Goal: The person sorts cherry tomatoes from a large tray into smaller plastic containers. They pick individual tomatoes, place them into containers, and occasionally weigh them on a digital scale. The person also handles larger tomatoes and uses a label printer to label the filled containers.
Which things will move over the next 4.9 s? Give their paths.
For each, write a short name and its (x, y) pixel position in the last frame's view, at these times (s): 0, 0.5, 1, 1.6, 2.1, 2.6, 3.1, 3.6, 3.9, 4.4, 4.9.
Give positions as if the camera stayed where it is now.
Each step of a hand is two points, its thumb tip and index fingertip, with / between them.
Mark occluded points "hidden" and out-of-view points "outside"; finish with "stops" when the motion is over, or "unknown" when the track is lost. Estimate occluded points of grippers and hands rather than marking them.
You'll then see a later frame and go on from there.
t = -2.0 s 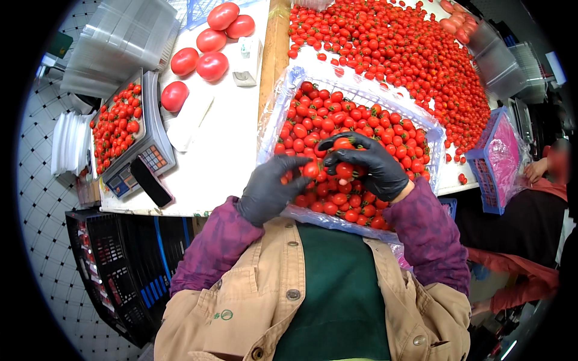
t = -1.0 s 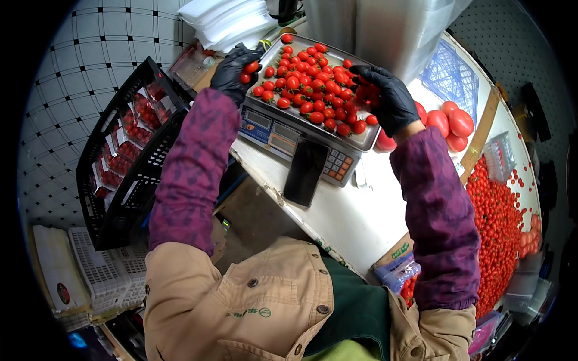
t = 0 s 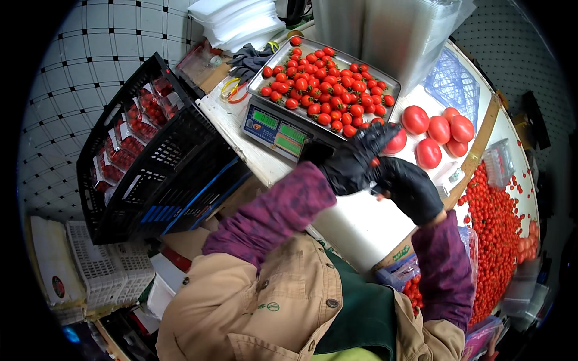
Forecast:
cherry tomato: (375, 162) (460, 276) (436, 325) hidden hidden hidden hidden hidden hidden hidden hidden
handful of cherry tomatoes: hidden hidden hidden hidden hidden hidden (432, 268) (434, 280) (427, 275) (426, 284) (423, 285)
left hand: (387, 174)/(395, 131) (435, 256)/(447, 247) (398, 283)/(407, 282) (438, 272)/(436, 267) (425, 265)/(442, 259) (395, 293)/(401, 298) (432, 277)/(435, 276) (435, 278)/(435, 277) (435, 269)/(434, 272) (437, 277)/(435, 283) (440, 268)/(435, 285)
right hand: (399, 167)/(379, 160) (466, 279)/(457, 272) (447, 316)/(441, 313) (418, 290)/(420, 280) (447, 299)/(441, 293) (442, 304)/(448, 295) (423, 301)/(428, 290) (422, 299)/(427, 289) (418, 290)/(418, 284) (443, 299)/(441, 293) (438, 297)/(445, 286)

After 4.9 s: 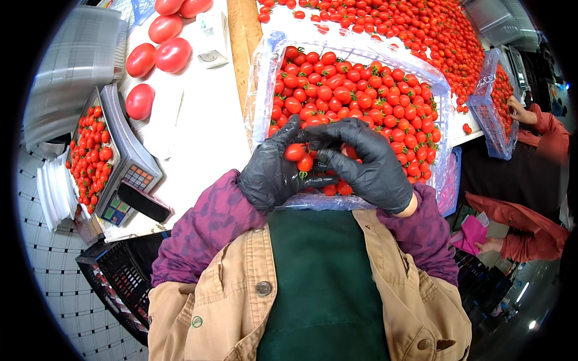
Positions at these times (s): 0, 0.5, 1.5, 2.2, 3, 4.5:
handful of cherry tomatoes: (299, 156) (255, 144) (286, 154) (274, 175) (266, 157) (79, 164)
left hand: (292, 116)/(328, 130) (250, 119)/(276, 109) (294, 159)/(294, 143) (282, 141)/(296, 138) (258, 132)/(293, 111) (84, 142)/(75, 144)
right hand: (328, 154)/(323, 129) (333, 173)/(326, 154) (330, 178)/(315, 156) (328, 160)/(331, 146) (326, 178)/(318, 169) (340, 144)/(346, 135)

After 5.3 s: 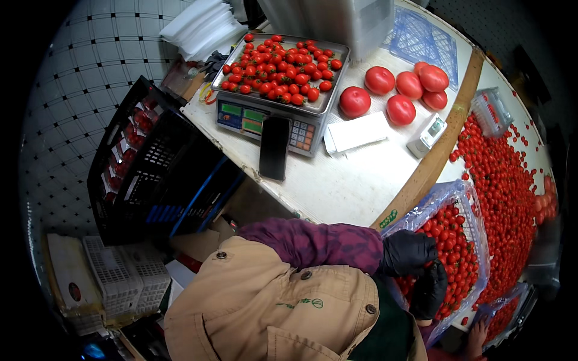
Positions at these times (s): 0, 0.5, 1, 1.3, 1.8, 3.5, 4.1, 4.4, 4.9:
clear plastic clamshell container: (490, 111) (490, 111) (490, 111) (490, 111) (497, 110) (505, 269) (487, 222) (401, 159) (395, 163)
left hand: (421, 272)/(430, 255) (395, 236)/(408, 228) (391, 220)/(393, 219) (354, 189)/(353, 190) (338, 168)/(349, 171) (362, 163)/(372, 166) (345, 134)/(357, 134) (364, 133)/(362, 135) (354, 127)/(356, 125)
right hand: (435, 271)/(432, 259) (444, 286)/(443, 278) (430, 272)/(430, 270) (444, 242)/(442, 238) (496, 142)/(496, 141) (450, 305)/(450, 306) (456, 267)/(455, 266) (372, 213)/(373, 213) (344, 213)/(355, 205)

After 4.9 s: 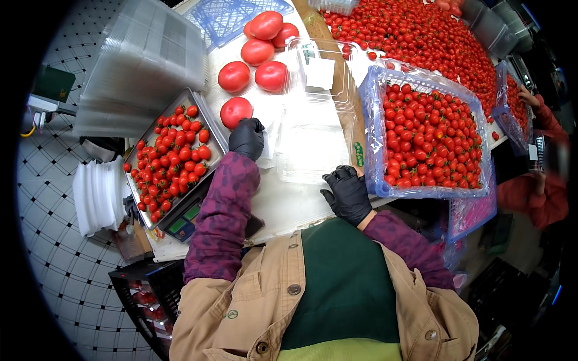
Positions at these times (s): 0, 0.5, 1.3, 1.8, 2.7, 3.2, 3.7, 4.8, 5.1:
white paper liner sheet: (269, 143) (300, 164) (308, 153) (309, 143) (308, 152) (313, 157) (313, 186) stops
left hand: (259, 131)/(258, 128) (296, 163)/(295, 157) (284, 155)/(285, 149) (299, 158)/(301, 152) (296, 172)/(297, 149) (303, 184)/(305, 149) (259, 188)/(252, 170) (149, 175)/(141, 158) (157, 192)/(144, 180)
right hand: (326, 192)/(326, 179) (306, 159)/(305, 156) (330, 168)/(338, 144) (326, 172)/(326, 161) (329, 177)/(326, 167) (329, 169)/(327, 157) (333, 209)/(323, 191) (186, 158)/(164, 146) (200, 151)/(176, 131)

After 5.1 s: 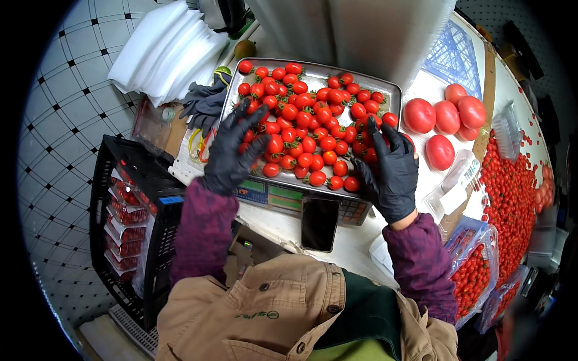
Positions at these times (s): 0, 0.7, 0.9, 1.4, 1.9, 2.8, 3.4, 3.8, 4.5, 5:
five cherry tomatoes: hidden (288, 137) (235, 137) (310, 211) (373, 232) hidden hidden hidden hidden hidden
four cherry tomatoes: hidden (345, 147) (344, 146) (342, 150) (426, 241) (393, 263) hidden hidden hidden hidden
double handful of cherry tomatoes: hidden hidden hidden hidden hidden (314, 171) (305, 164) (320, 155) (373, 197) (401, 252)
left hand: (269, 141)/(265, 110) (297, 130)/(301, 113) (218, 125)/(228, 107) (284, 191)/(313, 175) (366, 207)/(393, 206) (313, 220)/(325, 209) (296, 184)/(275, 125) (318, 177)/(307, 125) (364, 218)/(380, 178) (394, 242)/(405, 234)
right hand: (363, 162)/(369, 123) (348, 158)/(340, 127) (345, 159)/(341, 135) (341, 156)/(341, 139) (446, 228)/(423, 211) (389, 224)/(398, 201) (331, 183)/(340, 139) (333, 178)/(342, 139) (402, 186)/(387, 164) (411, 269)/(420, 253)

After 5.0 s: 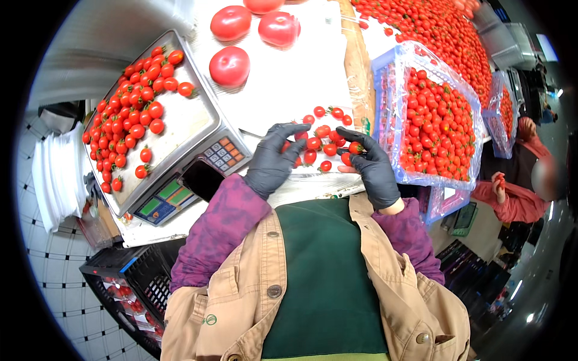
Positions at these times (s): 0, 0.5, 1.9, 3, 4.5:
double handful of cherry tomatoes: hidden hidden (147, 135) (147, 129) (282, 157)
left hand: (302, 144)/(308, 127) (301, 134)/(311, 120) (172, 158)/(143, 133) (173, 142)/(144, 118) (168, 121)/(146, 90)
right hand: (351, 155)/(347, 131) (344, 158)/(353, 143) (182, 137)/(144, 104) (154, 132)/(143, 112) (186, 88)/(160, 60)

